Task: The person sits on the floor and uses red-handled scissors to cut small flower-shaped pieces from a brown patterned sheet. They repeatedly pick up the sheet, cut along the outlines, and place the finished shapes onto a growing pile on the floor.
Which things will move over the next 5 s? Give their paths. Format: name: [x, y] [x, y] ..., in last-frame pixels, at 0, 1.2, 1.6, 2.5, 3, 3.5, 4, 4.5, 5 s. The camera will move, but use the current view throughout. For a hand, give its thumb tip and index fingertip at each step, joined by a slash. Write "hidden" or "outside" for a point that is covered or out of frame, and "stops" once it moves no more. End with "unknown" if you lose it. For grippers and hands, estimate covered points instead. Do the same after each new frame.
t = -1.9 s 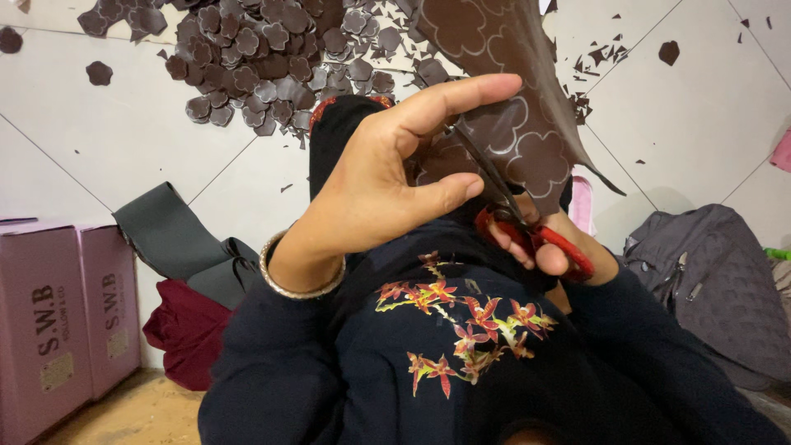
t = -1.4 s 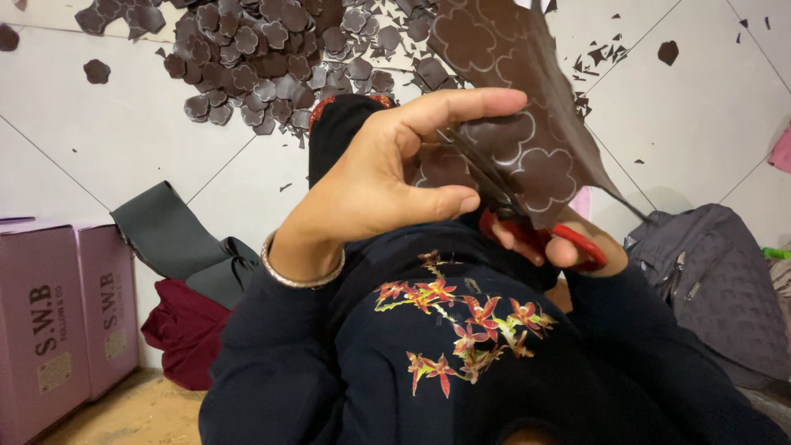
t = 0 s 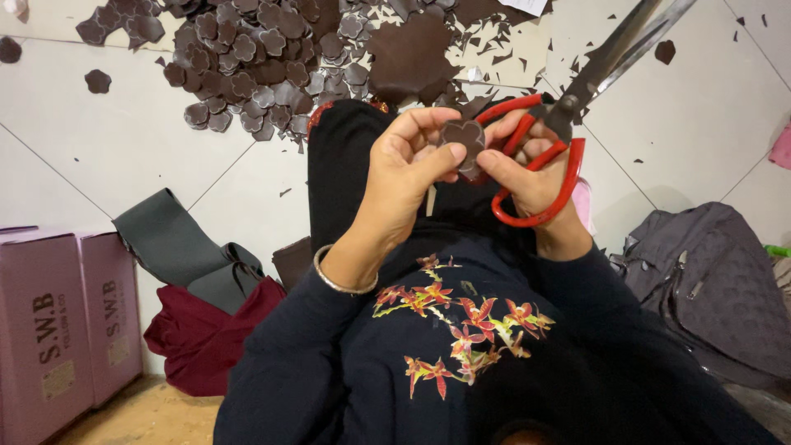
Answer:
red-handled scissors: [559, 119] [457, 174] [459, 173] [466, 172] [471, 175] [473, 168] [519, 123] [497, 145] [463, 174]
small brown flower cutout: [462, 140] [421, 123] [422, 124] [424, 125] [421, 122] [423, 123] [450, 156] [435, 147] [424, 143]
left hand: [459, 150]/[457, 119] [430, 129]/[412, 106] [432, 132]/[411, 111] [432, 137]/[414, 110] [431, 134]/[417, 107] [429, 132]/[423, 111] [425, 151]/[454, 138] [433, 145]/[431, 132] [429, 142]/[420, 122]
right hand: [487, 158]/[502, 133] [468, 232]/[425, 181] [474, 228]/[426, 182] [502, 222]/[448, 202] [516, 225]/[461, 208] [497, 215]/[456, 194] [469, 158]/[473, 142] [458, 173]/[460, 155] [469, 211]/[444, 185]

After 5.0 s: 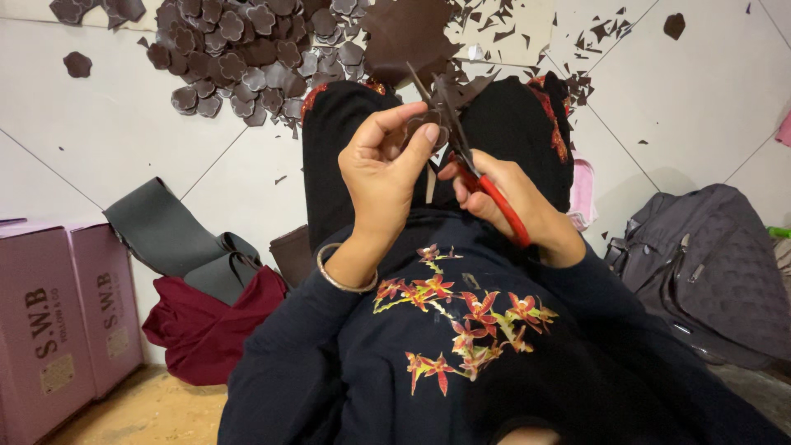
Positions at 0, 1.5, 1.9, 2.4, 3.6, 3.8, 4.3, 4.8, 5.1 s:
red-handled scissors: [467, 163] [483, 142] [497, 117] [489, 112] [477, 126] [473, 128] [465, 140] [504, 107] [534, 114]
brown flower-patterned sheet: [408, 37] [408, 37] [408, 37] [408, 37] [408, 37] [408, 37] [405, 41] [451, 50] [462, 101]
small brown flower cutout: [426, 131] [436, 137] [450, 137] [443, 135] [396, 111] [312, 86] hidden hidden hidden
left hand: [431, 129]/[422, 108] [429, 135]/[419, 123] [424, 134]/[433, 138] [423, 133]/[422, 129] [378, 122]/[379, 110] [301, 92]/[293, 78] [395, 71]/[381, 51] [430, 138]/[433, 110] [456, 198]/[458, 174]
right hand: [474, 202]/[446, 175] [467, 173]/[456, 157] [465, 139]/[467, 151] [460, 141]/[458, 145] [454, 145]/[450, 154] [451, 144]/[450, 155] [447, 154]/[446, 165] [476, 129]/[471, 125] [486, 129]/[498, 127]

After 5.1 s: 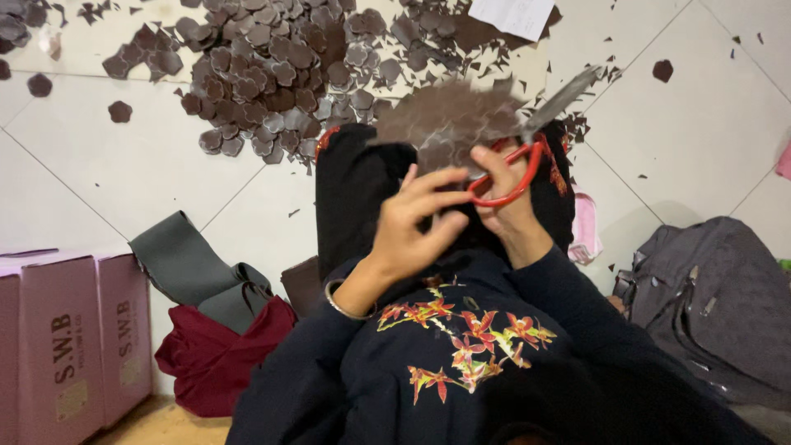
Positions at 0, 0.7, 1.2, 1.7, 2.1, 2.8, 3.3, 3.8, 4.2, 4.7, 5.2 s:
red-handled scissors: [525, 138] [517, 168] [476, 223] [484, 234] [493, 255] [491, 256] [495, 257] [482, 249] [485, 247] [487, 242] [489, 241]
brown flower-patterned sheet: [447, 121] [350, 102] [329, 115] [361, 116] [413, 137] [413, 138] [414, 140] [397, 142] [391, 141] [383, 142] [384, 138]
left hand: [454, 216]/[455, 194] [419, 170]/[424, 155] [422, 180]/[429, 175] [423, 209]/[427, 197] [439, 240]/[441, 239] [439, 236]/[438, 243] [442, 236]/[429, 241] [443, 227]/[435, 247] [443, 222]/[442, 239] [452, 214]/[427, 248] [457, 211]/[458, 250]
right hand: [481, 154]/[493, 152] [482, 218]/[472, 181] [480, 272]/[447, 220] [497, 289]/[461, 223] [512, 310]/[478, 255] [478, 272]/[464, 268] [477, 268]/[480, 274] [513, 286]/[457, 256] [510, 270]/[473, 265] [524, 273]/[470, 264] [510, 270]/[472, 261]

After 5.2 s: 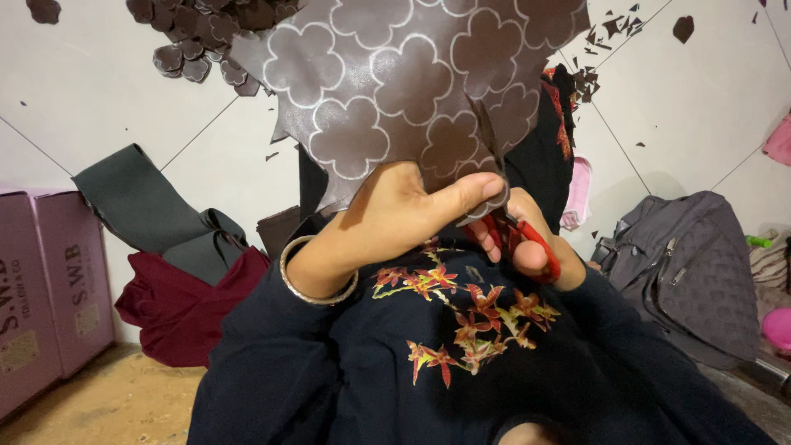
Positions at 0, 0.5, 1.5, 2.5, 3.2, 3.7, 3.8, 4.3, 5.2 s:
red-handled scissors: [504, 213] [513, 217] [516, 217] [523, 205] [528, 204] [522, 197] [521, 196] [520, 196] [513, 205]
brown flower-patterned sheet: [414, 87] [423, 92] [445, 96] [455, 85] [497, 94] [468, 88] [460, 83] [470, 82] [482, 95]
left hand: [492, 184]/[483, 226] [499, 194]/[500, 221] [505, 205]/[499, 228] [479, 154]/[477, 143] [481, 178]/[477, 159] [477, 169]/[474, 138] [475, 169]/[471, 149] [465, 170]/[466, 140] [460, 193]/[469, 162]
right hand: [531, 249]/[478, 230] [545, 251]/[474, 219] [510, 232]/[482, 217] [554, 247]/[485, 207] [565, 251]/[496, 200] [554, 247]/[510, 210] [551, 247]/[512, 210] [556, 241]/[522, 213] [519, 234]/[508, 221]

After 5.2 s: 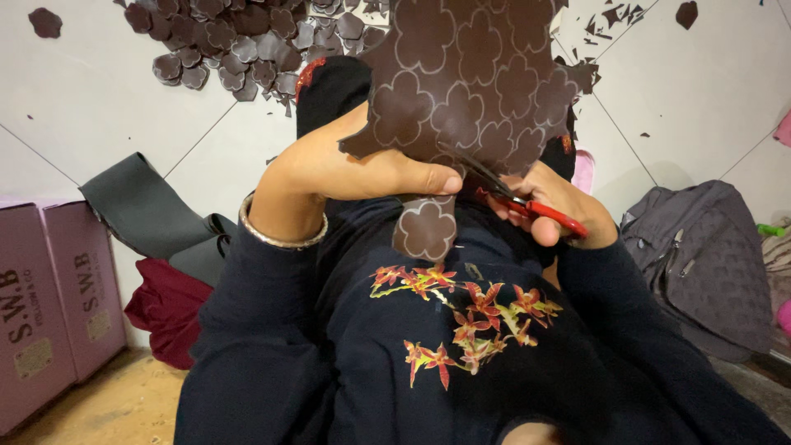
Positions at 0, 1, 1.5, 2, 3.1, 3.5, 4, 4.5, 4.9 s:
red-handled scissors: [512, 198] [505, 199] [512, 180] [504, 181] [530, 193] [518, 197] [516, 191] [518, 190] [529, 189]
brown flower-patterned sheet: [472, 84] [490, 85] [494, 74] [509, 46] [612, 84] [610, 83] [608, 79] [608, 77] [605, 91]
left hand: [453, 187]/[461, 154] [462, 186]/[475, 147] [474, 151]/[479, 96] [469, 115]/[468, 98] [487, 155]/[501, 68] [480, 154]/[496, 67] [487, 149]/[496, 59] [484, 155]/[498, 68] [478, 159]/[510, 78]
right hand: [518, 227]/[508, 215] [493, 211]/[495, 217] [505, 190]/[498, 192] [522, 214]/[485, 192] [565, 228]/[499, 194] [558, 230]/[492, 193] [550, 222]/[488, 192] [556, 227]/[490, 195] [570, 212]/[509, 192]

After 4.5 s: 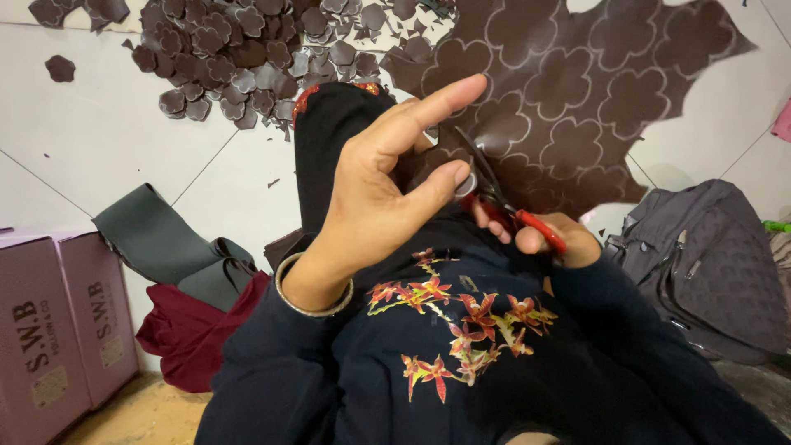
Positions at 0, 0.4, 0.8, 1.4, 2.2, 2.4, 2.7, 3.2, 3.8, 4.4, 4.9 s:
red-handled scissors: [504, 204] [516, 201] [520, 198] [506, 194] [497, 187] [496, 185] [496, 187] [498, 188] [500, 168] [451, 90] [444, 92]
brown flower-patterned sheet: [569, 99] [567, 111] [560, 110] [553, 111] [544, 116] [545, 117] [552, 118] [558, 115] [473, 82] [421, 61] [421, 61]
brown two-flower strip: hidden [432, 173] [429, 166] [425, 155] [425, 143] [425, 143] [428, 146] [427, 147] [405, 122] [403, 104] [402, 103]
left hand: [462, 175]/[467, 96] [457, 179]/[478, 104] [451, 177]/[485, 94] [441, 166]/[480, 91] [443, 156]/[481, 88] [444, 159]/[484, 88] [446, 162]/[484, 86] [444, 164]/[483, 89] [408, 87]/[393, 45] [386, 79]/[383, 64] [367, 79]/[363, 66]
right hand: [541, 238]/[480, 209] [555, 222]/[499, 205] [558, 213]/[506, 205] [548, 214]/[505, 215] [521, 213]/[501, 219] [527, 214]/[496, 221] [537, 213]/[495, 222] [532, 214]/[507, 224] [495, 190]/[479, 196] [422, 113]/[426, 114] [421, 109]/[424, 110]

